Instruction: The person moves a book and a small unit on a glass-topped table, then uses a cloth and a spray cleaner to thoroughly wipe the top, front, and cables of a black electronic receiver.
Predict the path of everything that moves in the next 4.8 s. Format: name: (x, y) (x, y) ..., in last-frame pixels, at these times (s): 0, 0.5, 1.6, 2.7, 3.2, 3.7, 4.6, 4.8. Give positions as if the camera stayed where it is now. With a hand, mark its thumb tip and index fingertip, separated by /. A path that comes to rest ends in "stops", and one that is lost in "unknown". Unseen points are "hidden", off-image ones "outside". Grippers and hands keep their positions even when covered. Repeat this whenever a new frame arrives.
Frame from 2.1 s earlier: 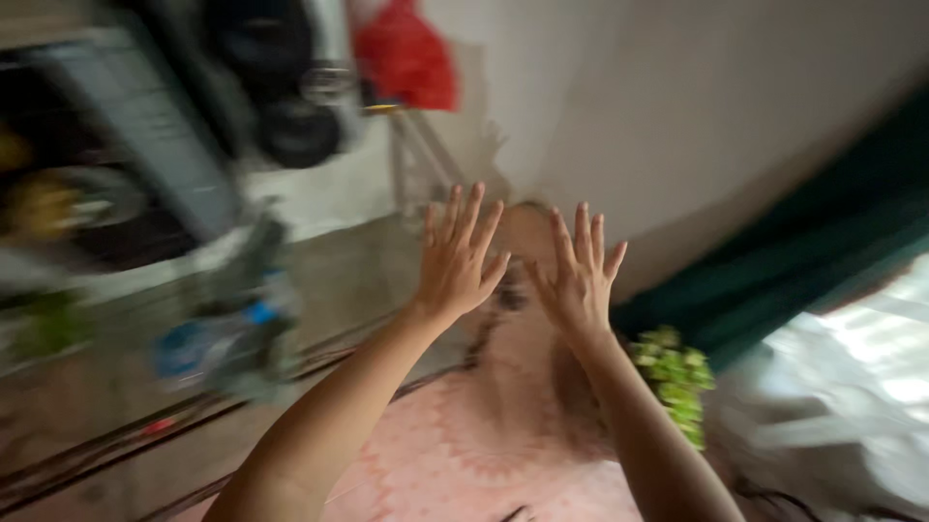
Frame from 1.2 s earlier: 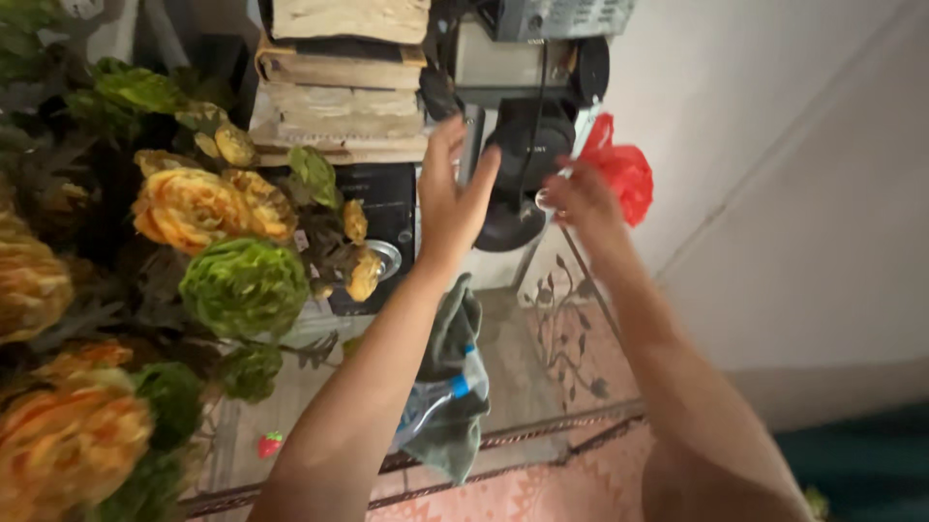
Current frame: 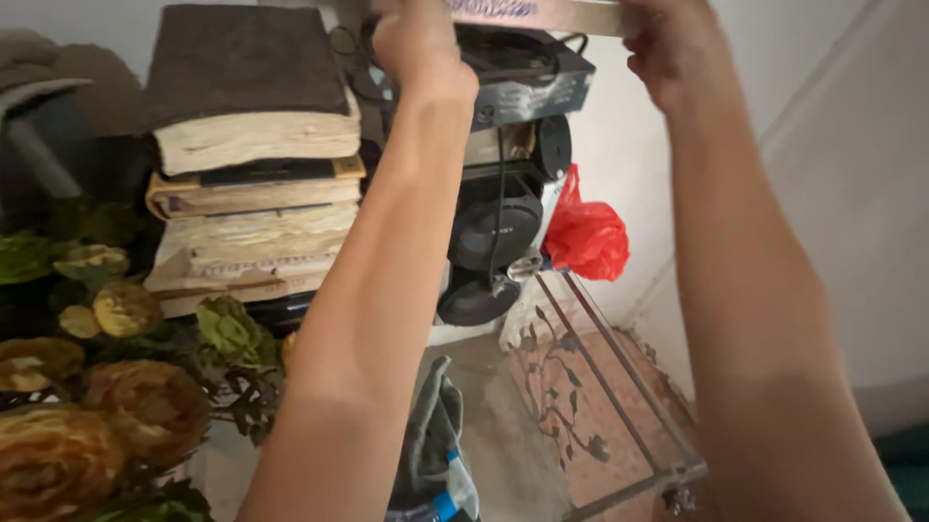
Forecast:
silver book with blue emblem: (493, 10) (686, 260) (629, 424) (611, 402) (611, 402) (611, 402) (628, 447) (635, 458)
black electronic receiver: (515, 75) hidden hidden (508, 53) (597, 51) (658, 157) (522, 324) (519, 344)
tangled black cables with adapter: (549, 142) hidden hidden (551, 126) (582, 131) (653, 162) (558, 398) (565, 425)
left hand: outside/(432, 5) (630, 267)/(616, 262) (561, 375)/(542, 377) (458, 16)/(464, 30) (527, 11)/(532, 19) (694, 193)/(665, 176) (544, 431)/(545, 416) (537, 453)/(531, 438)
right hand: outside (819, 312)/(774, 301) (685, 432)/(695, 411) (592, 20)/(575, 25) outside/(670, 19) (813, 133)/(775, 135) (674, 454)/(681, 462) (688, 461)/(693, 473)

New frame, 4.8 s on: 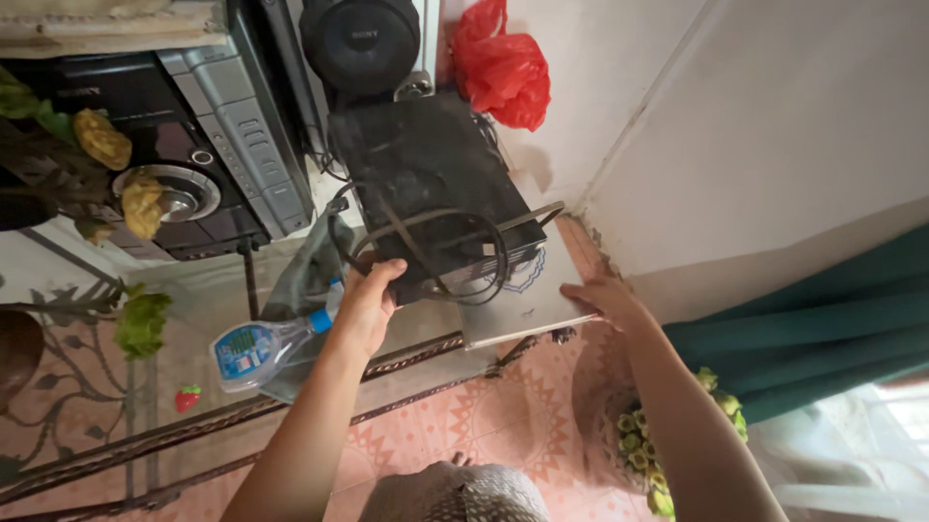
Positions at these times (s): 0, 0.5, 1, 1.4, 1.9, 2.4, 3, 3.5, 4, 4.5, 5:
silver book with blue emblem: (520, 287) (520, 269) (570, 263) (591, 312) (612, 413) (580, 509) outside outside outside outside outside
black electronic receiver: (433, 191) (411, 236) (400, 236) (409, 240) (417, 265) (540, 271) stops
tangled black cables with adapter: (443, 249) (426, 289) (422, 278) (451, 276) (464, 289) (474, 298) hidden hidden hidden hidden hidden
left hand: (398, 266)/(398, 255) (381, 296)/(386, 277) (434, 292)/(426, 272) (459, 295)/(441, 274) (457, 307)/(451, 312) (486, 467)/(483, 479) outside outside outside outside outside
right hand: (565, 288)/(570, 300) (558, 290)/(564, 285) (621, 292)/(642, 290) (647, 349)/(659, 354) (669, 487)/(669, 489) outside outside outside outside outside outside

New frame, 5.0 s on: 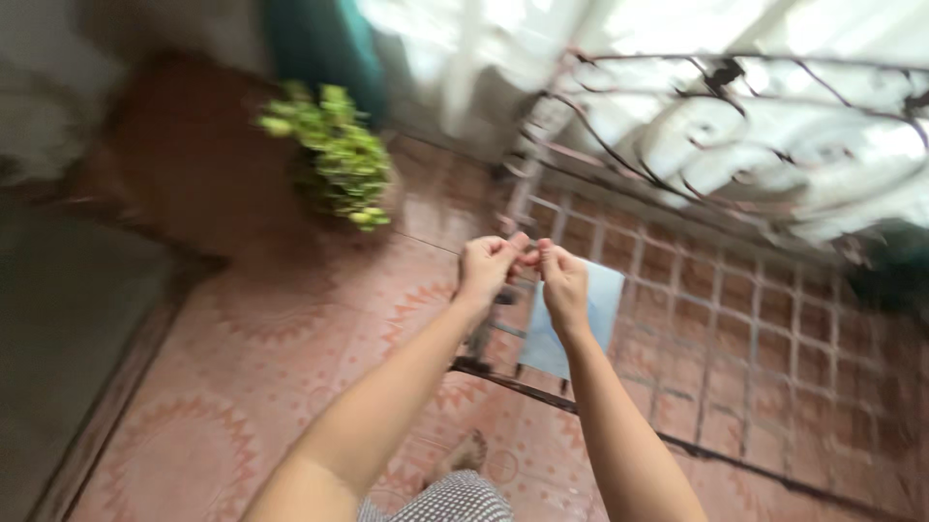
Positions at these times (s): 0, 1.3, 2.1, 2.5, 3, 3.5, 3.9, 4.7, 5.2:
left hand: (515, 236)/(513, 258) outside outside outside outside outside outside outside outside
right hand: (540, 245)/(528, 253) outside outside outside outside outside outside outside outside

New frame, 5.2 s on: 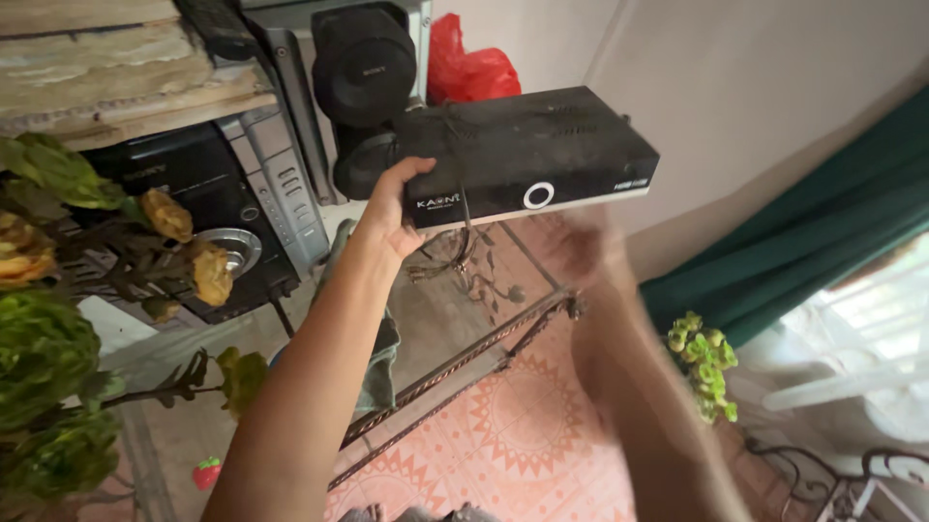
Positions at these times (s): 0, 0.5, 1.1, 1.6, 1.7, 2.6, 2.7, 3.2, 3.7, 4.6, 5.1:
black electronic receiver: (523, 157) (559, 211) (608, 251) (566, 272) (563, 275) (543, 272) (539, 270) (531, 264) (525, 276) (536, 261) (529, 257)
tangled black cables with adapter: (453, 254) (437, 188) (454, 208) (451, 209) (454, 199) (446, 208) (448, 205) (438, 200) stops
clear spray bottle with blue label: (279, 360) (279, 360) (279, 360) (279, 360) (279, 360) (312, 344) (315, 343) (329, 336) (350, 333) (620, 375) (598, 380)
grey-green cloth: (372, 341) (372, 341) (372, 341) (372, 341) (372, 341) (372, 341) (372, 341) (372, 341) (372, 341) (372, 341) (375, 317)
left hand: (429, 157)/(445, 169) (467, 221)/(444, 222) (422, 230)/(426, 225) (417, 221)/(417, 208) (464, 237)/(469, 225) (425, 205)/(422, 187) (435, 208)/(433, 193) (368, 331)/(333, 311) (378, 329)/(357, 319) (478, 307)/(465, 275) (398, 323)/(390, 314)
right hand: (571, 210)/(544, 203) (654, 225)/(630, 221) (703, 262)/(676, 258) (649, 277)/(625, 277) (649, 279)/(624, 278) (623, 285)/(610, 284) (619, 283)/(607, 282) (571, 276)/(609, 253) (459, 305)/(474, 278) (618, 321)/(611, 319) (589, 331)/(578, 330)

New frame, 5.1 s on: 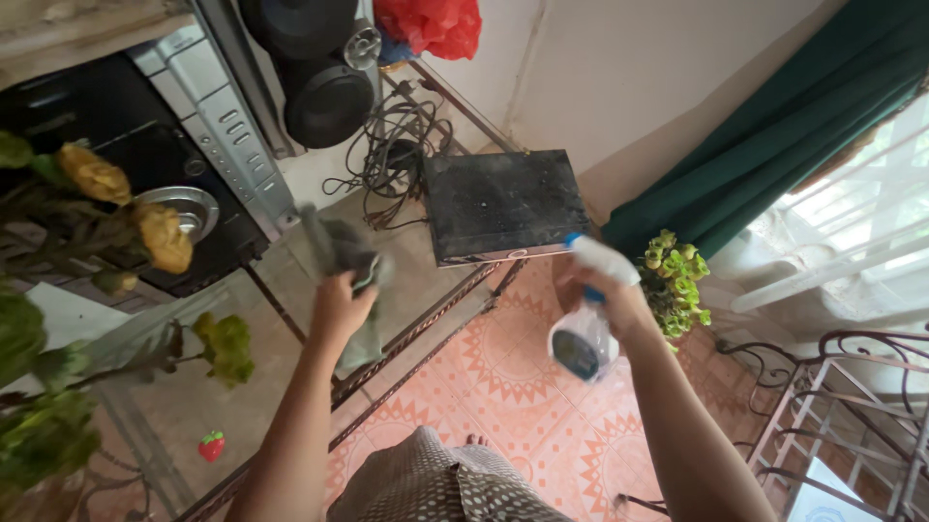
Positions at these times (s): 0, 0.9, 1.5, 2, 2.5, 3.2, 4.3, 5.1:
black electronic receiver: (507, 206) (507, 206) (507, 206) (507, 206) (516, 195) (521, 192) (518, 196) (517, 200)
clear spray bottle with blue label: (588, 319) (516, 340) (413, 291) (345, 259) stops
grey-green cloth: (345, 283) (372, 251) (361, 201) (539, 193) (505, 188) (498, 210) (564, 211) (544, 223)
left hand: (375, 286)/(365, 278) (327, 223)/(323, 212) (356, 195)/(337, 171) (501, 211)/(494, 186) (457, 251)/(443, 225) (463, 248)/(442, 213) (437, 228)/(451, 212) (426, 224)/(447, 213)
right hand: (574, 270)/(562, 271) (485, 314)/(473, 284) (424, 249)/(432, 207) (542, 192)/(548, 176) (498, 211)/(511, 192) (511, 232)/(507, 224) (565, 243)/(566, 229) (556, 251)/(549, 235)

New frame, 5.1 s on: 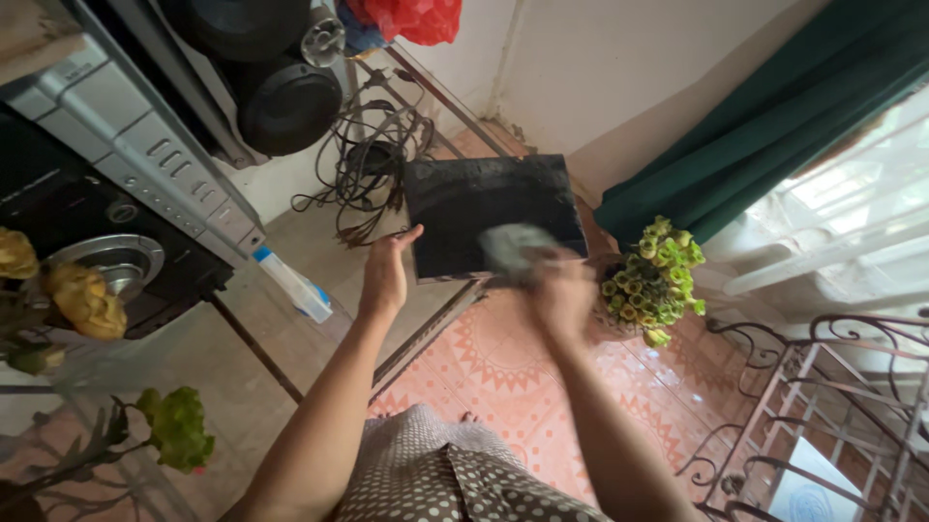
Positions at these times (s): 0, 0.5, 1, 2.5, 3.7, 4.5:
black electronic receiver: (492, 216) (483, 206) (487, 191) (487, 192) (472, 198) (482, 193)
grey-green cloth: (520, 251) (519, 220) (424, 171) (475, 155) (524, 153) (560, 214)
left hand: (395, 243)/(418, 227) (417, 242)/(414, 223) (449, 239)/(388, 203) (448, 236)/(415, 195) (444, 238)/(407, 200) (444, 233)/(406, 195)
right hand: (536, 267)/(529, 249) (536, 254)/(532, 222) (431, 170)/(413, 160) (485, 169)/(487, 159) (521, 163)/(523, 150) (560, 229)/(566, 213)

